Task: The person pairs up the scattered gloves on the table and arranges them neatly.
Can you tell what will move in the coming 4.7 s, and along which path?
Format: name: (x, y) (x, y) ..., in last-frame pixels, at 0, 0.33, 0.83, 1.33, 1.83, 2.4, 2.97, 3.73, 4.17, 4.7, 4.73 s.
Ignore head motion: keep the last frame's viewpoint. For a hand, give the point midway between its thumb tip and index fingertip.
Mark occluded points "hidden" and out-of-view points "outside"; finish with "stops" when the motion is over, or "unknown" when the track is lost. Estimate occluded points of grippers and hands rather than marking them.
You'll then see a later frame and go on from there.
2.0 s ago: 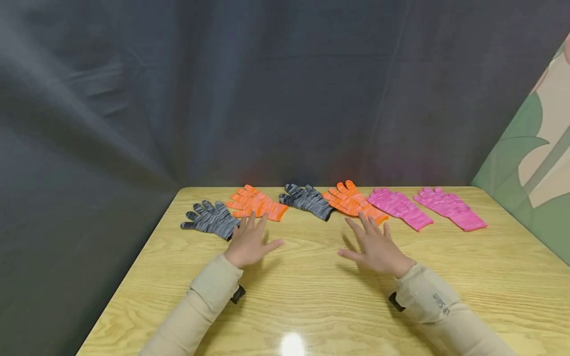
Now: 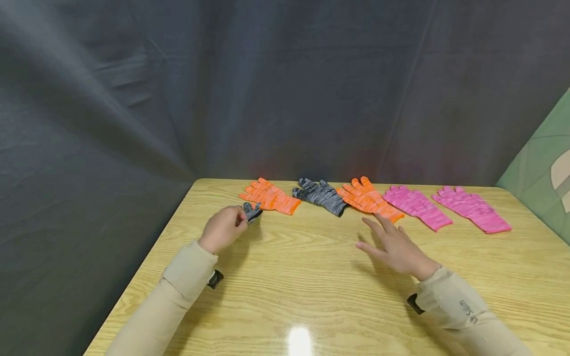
grey and black knit glove: (250, 213) (271, 241) (270, 265) (269, 271) (269, 272) (270, 273) (268, 271) (268, 258) stops
grey and black knit glove: (321, 196) (321, 196) (321, 196) (321, 196) (321, 196) (318, 194) (317, 193) (316, 192) (316, 184) stops
left hand: (253, 223) (269, 255) (271, 292) (272, 296) (269, 295) (269, 295) (266, 293) (267, 279) stops
right hand: (367, 231) (368, 232) (365, 233) (362, 229) (343, 211) (341, 211) unknown

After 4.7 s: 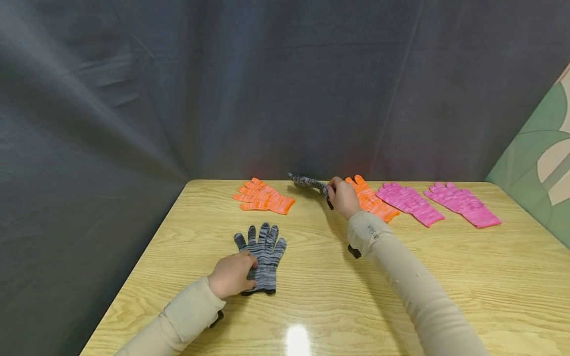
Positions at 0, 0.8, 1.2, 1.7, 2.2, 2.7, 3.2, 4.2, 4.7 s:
grey and black knit glove: (312, 184) (314, 183) (315, 181) (316, 180) (316, 181) (313, 183) (311, 185) (304, 190) (298, 194)
right hand: (334, 187) (335, 182) (336, 181) (337, 179) (335, 180) (333, 182) (331, 184) (326, 187) (320, 190)

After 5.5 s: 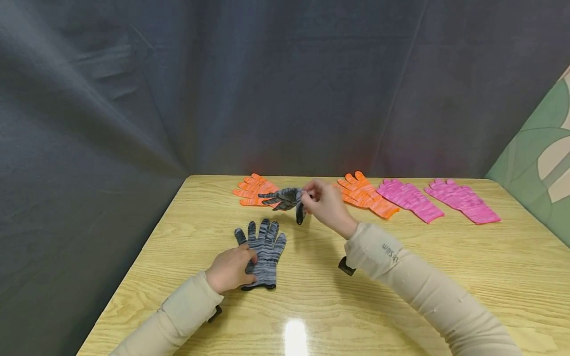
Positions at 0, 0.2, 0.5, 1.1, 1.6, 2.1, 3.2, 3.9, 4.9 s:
grey and black knit glove: (288, 198) (286, 199) (283, 202) (278, 206) (275, 208) (270, 211) (265, 221) (256, 234) (254, 242)
right hand: (309, 194) (307, 196) (303, 199) (298, 203) (293, 204) (289, 208) (280, 217) (272, 229) (258, 252)

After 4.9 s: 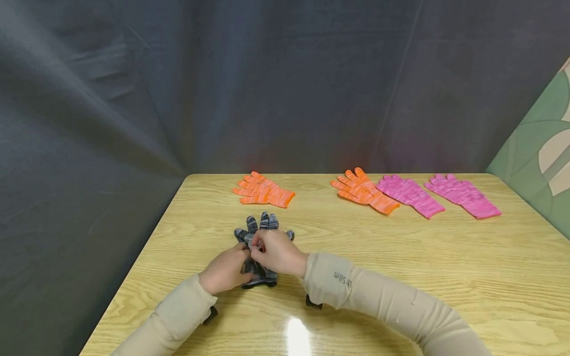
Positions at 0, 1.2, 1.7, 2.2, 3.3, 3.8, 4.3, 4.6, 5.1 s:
left hand: (260, 268) (250, 277) (249, 279) (253, 271) (253, 248) (256, 252) (276, 283) (275, 288) (276, 290)
right hand: (259, 250) (260, 274) (260, 276) (260, 281) (260, 282) (261, 277) (291, 231) stops

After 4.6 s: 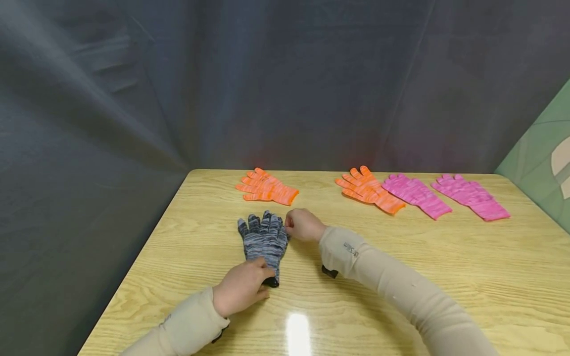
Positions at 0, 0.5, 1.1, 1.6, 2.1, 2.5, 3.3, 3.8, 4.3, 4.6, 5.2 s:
right hand: (294, 230) (295, 231) (281, 218) (283, 216) (278, 215) (277, 215) (260, 227) (247, 235) (252, 235) (253, 235) (291, 229)

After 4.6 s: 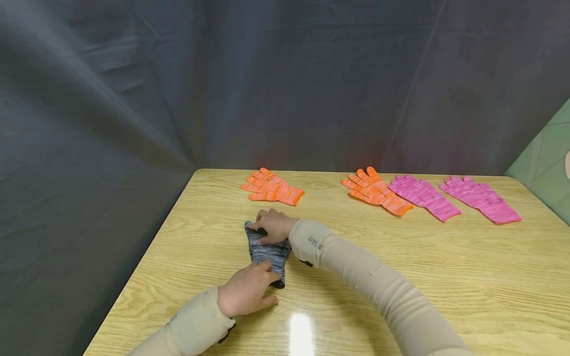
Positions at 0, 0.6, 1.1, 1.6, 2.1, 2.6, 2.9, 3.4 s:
right hand: (258, 235) (297, 230) (288, 218) (295, 217) (279, 213) (286, 215) stops

